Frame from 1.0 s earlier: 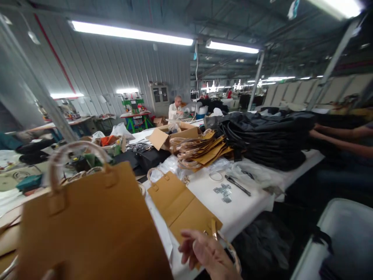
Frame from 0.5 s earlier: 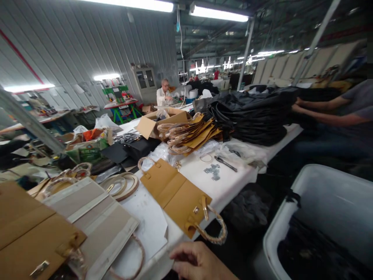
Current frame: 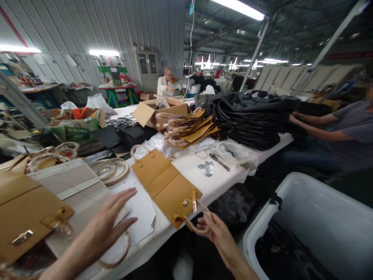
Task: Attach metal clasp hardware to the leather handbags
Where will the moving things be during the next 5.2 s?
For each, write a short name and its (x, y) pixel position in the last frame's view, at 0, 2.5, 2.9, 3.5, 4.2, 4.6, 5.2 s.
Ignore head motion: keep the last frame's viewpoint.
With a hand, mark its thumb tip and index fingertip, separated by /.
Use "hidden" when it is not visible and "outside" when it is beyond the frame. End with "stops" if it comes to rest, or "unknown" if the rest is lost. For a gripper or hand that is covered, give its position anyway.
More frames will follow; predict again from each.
mustard leather handbag panel with clasp straps: (166, 185) (236, 201) (244, 212) (272, 223) (258, 245) (257, 242) (253, 245)
left hand: (133, 219)/(135, 193) (209, 184)/(213, 176) (206, 186)/(226, 183) (249, 217)/(245, 189) (230, 204)/(208, 184) (229, 205)/(218, 194) (213, 196)/(217, 199)
right hand: (207, 214)/(202, 213) (242, 233)/(264, 208) (231, 243)/(263, 220) (282, 231)/(271, 215) (298, 239)/(274, 215) (294, 237)/(271, 215) (277, 220)/(278, 199)

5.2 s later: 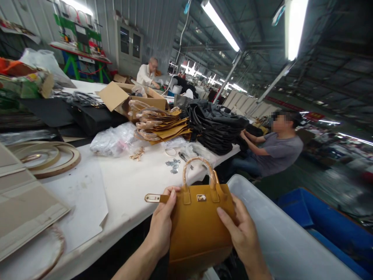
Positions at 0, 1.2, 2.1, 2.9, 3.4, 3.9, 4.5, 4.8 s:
mustard leather handbag panel with clasp straps: (199, 232) (186, 223) (141, 201) (141, 205) (142, 217) (145, 216) (145, 213) (145, 213)
left hand: (174, 190)/(177, 193) (158, 192)/(165, 191) (111, 190)/(111, 191) (109, 189)/(113, 190) (107, 191)/(112, 188) (119, 180)/(128, 181) (115, 182)/(126, 179) (115, 182)/(126, 180)
right hand: (220, 209)/(223, 193) (214, 187)/(202, 194) (143, 162)/(142, 160) (144, 162)/(147, 160) (152, 162)/(150, 163) (129, 180)/(129, 178) (132, 183)/(135, 176) (131, 184)/(132, 181)

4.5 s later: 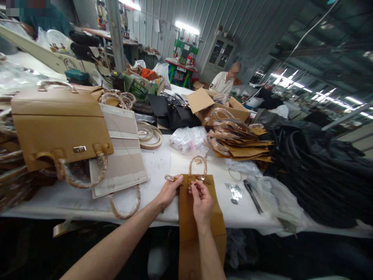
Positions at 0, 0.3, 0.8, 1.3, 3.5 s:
mustard leather handbag panel with clasp straps: (198, 226) (198, 225) (199, 225) (200, 226) (213, 212)
small gold clasp fitting: (191, 188) (191, 189) (190, 185) (187, 180) hidden
right hand: (194, 186)/(196, 180) (194, 187)/(193, 183) (191, 186)/(192, 182) (189, 186)/(188, 181) (195, 183)/(193, 184)

